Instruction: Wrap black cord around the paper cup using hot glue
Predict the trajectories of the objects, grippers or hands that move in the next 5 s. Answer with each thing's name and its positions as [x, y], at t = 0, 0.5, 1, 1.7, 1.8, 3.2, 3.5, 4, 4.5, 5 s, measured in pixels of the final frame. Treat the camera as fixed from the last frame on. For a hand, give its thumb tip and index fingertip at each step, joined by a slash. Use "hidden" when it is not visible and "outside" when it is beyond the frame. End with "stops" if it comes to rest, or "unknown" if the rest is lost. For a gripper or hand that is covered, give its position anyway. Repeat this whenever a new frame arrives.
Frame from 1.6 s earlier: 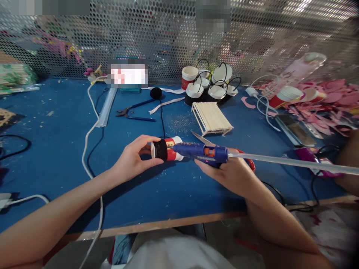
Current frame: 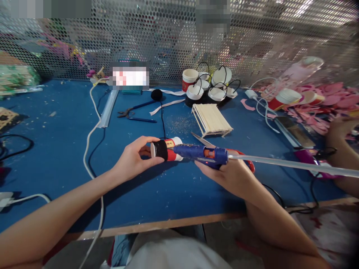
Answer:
red and white paper cup with black wrapping: [167, 150] [166, 149] [168, 151] [172, 157] [172, 158] [178, 174] [179, 174] [180, 173] stops
blue hot glue gun: [204, 155] [203, 156] [208, 140] [212, 108] [211, 110] [217, 117] stops
black cord with ball: [163, 118] [163, 118] [163, 118] [163, 118] [163, 118] [174, 129] [175, 128] [171, 130] stops
left hand: [163, 160]/[160, 141] [162, 157]/[159, 142] [163, 163]/[162, 143] [166, 169]/[166, 149] [166, 170]/[167, 150] [170, 180]/[172, 160] [170, 184]/[175, 162] [168, 182]/[176, 162] [171, 178]/[170, 161] [169, 181]/[174, 161]
right hand: [200, 162]/[197, 164] [200, 163]/[199, 165] [199, 152]/[202, 153] [211, 111]/[218, 119] [210, 113]/[218, 118] [184, 140]/[188, 146] [182, 141]/[187, 148] [175, 146]/[183, 153] [173, 151]/[180, 157] [175, 151]/[180, 156]

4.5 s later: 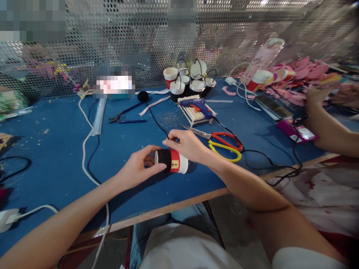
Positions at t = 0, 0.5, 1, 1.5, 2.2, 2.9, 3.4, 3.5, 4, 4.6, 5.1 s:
red and white paper cup with black wrapping: [172, 161] [172, 158] [172, 158] [177, 167] [179, 171] [170, 155] [157, 141] stops
blue hot glue gun: [199, 107] [199, 107] [199, 107] [199, 107] [199, 107] [200, 97] [188, 117] [187, 122] [187, 133] [187, 134] [188, 137]
black cord with ball: [156, 123] [155, 122] [155, 121] [155, 125] [147, 117] stops
left hand: [165, 166]/[163, 152] [164, 169]/[165, 150] [164, 170]/[166, 150] [162, 174]/[174, 158] [165, 179]/[174, 161] [162, 165]/[167, 150] [151, 151]/[152, 133] [151, 150]/[151, 133] [152, 150]/[153, 134] [153, 151]/[154, 134] [154, 152]/[152, 133]
right hand: [163, 141]/[171, 146] [164, 141]/[170, 145] [164, 141]/[171, 145] [160, 147]/[165, 147] [180, 118]/[181, 122] [204, 109]/[206, 103] [183, 129]/[183, 129] [181, 134]/[184, 136] [182, 141]/[182, 143] [182, 143]/[185, 149] [183, 145]/[184, 147]

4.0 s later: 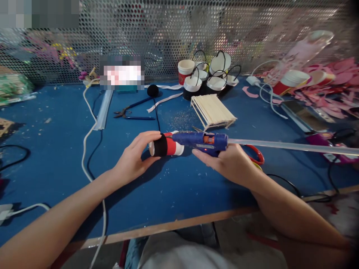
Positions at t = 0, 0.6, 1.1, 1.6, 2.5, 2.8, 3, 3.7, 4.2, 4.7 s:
blue hot glue gun: [204, 140] [204, 143] [205, 146] [204, 148] [203, 152] [203, 152] [205, 149] [206, 146] [208, 146] [205, 149]
left hand: [158, 154]/[163, 138] [160, 156]/[163, 138] [161, 157]/[160, 136] [162, 157]/[158, 136] [160, 150]/[155, 136] [160, 151]/[155, 137] [162, 155]/[157, 137] [163, 163]/[163, 138] [162, 161]/[166, 140] [162, 158]/[156, 133]
right hand: [196, 150]/[195, 151] [198, 152]/[198, 158] [198, 155]/[198, 156] [199, 157]/[200, 159] [200, 161]/[198, 164] [199, 160]/[204, 164] [199, 157]/[200, 160] [203, 155]/[199, 157] [204, 154]/[203, 160] [203, 158]/[199, 159]

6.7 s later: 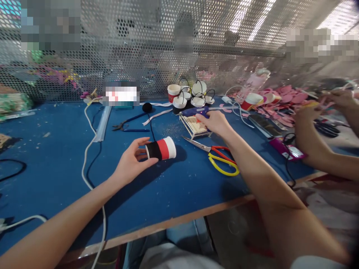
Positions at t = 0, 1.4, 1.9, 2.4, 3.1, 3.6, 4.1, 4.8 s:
red and white paper cup with black wrapping: [161, 149] [172, 161] [173, 166] [172, 164] [173, 165] [173, 166] [174, 169] [169, 160]
blue hot glue gun: [199, 113] [202, 122] [202, 122] [202, 122] [202, 122] [202, 122] [202, 122] [199, 114]
black cord with ball: [151, 126] [163, 125] [162, 125] [159, 129] [160, 131] [161, 130] [156, 132] [154, 127]
left hand: [157, 159]/[150, 140] [164, 173]/[163, 150] [166, 177]/[164, 157] [164, 176]/[167, 157] [167, 174]/[165, 156] [166, 176]/[168, 158] [166, 179]/[169, 158] [161, 170]/[163, 151]
right hand: [196, 116]/[203, 123] [169, 135]/[170, 139] [168, 135]/[170, 139] [165, 143]/[168, 148] [168, 147]/[170, 150] [168, 147]/[170, 149] [165, 146]/[165, 149] [202, 124]/[204, 118]

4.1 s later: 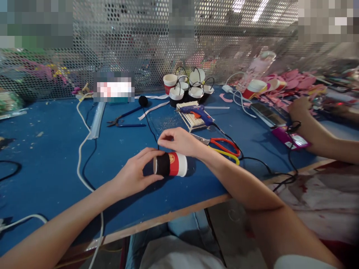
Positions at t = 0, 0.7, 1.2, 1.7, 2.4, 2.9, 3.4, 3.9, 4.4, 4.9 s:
red and white paper cup with black wrapping: [171, 164] [165, 156] [161, 150] [161, 150] [159, 148] [157, 146] [158, 147] [160, 148] [162, 152] [163, 151]
blue hot glue gun: [200, 113] [197, 105] [189, 125] [189, 134] [190, 137] [190, 141] [190, 143] [191, 139] [189, 136] [187, 135]
left hand: [162, 175]/[165, 154] [157, 166]/[159, 146] [155, 161]/[156, 145] [155, 160]/[155, 143] [155, 160]/[153, 141] [155, 154]/[149, 140] [155, 154]/[149, 140] [155, 159]/[153, 141] [156, 162]/[156, 146] [154, 160]/[159, 148]
right hand: [160, 141]/[161, 144] [200, 116]/[202, 110] [184, 136]/[185, 135] [184, 145]/[192, 150] [189, 148]/[188, 149] [188, 153]/[192, 155] [188, 154]/[194, 154] [189, 152]/[191, 153] [194, 146]/[187, 148] [190, 146]/[188, 148]

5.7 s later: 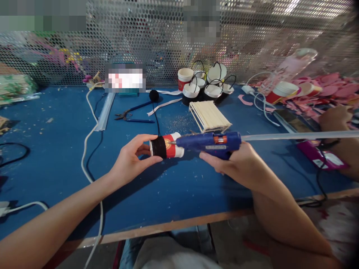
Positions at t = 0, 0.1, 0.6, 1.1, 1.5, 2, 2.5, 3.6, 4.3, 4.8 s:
red and white paper cup with black wrapping: [167, 146] [167, 147] [172, 156] [175, 162] [177, 164] [176, 167] [179, 168] [177, 166] [178, 169] [177, 170]
blue hot glue gun: [213, 143] [217, 138] [215, 106] [218, 117] stops
black cord with ball: [156, 117] [156, 117] [156, 117] [156, 117] [168, 120] [178, 122] [170, 125] stops
left hand: [161, 158]/[159, 139] [162, 158]/[158, 139] [165, 168]/[166, 147] [168, 175]/[169, 152] [169, 179]/[170, 150] [171, 175]/[168, 154] [169, 180]/[173, 158] [168, 177]/[170, 154] [169, 179]/[174, 158] [168, 180]/[174, 157]
right hand: [201, 155]/[210, 159] [202, 151]/[212, 155] [213, 109]/[220, 118] unknown

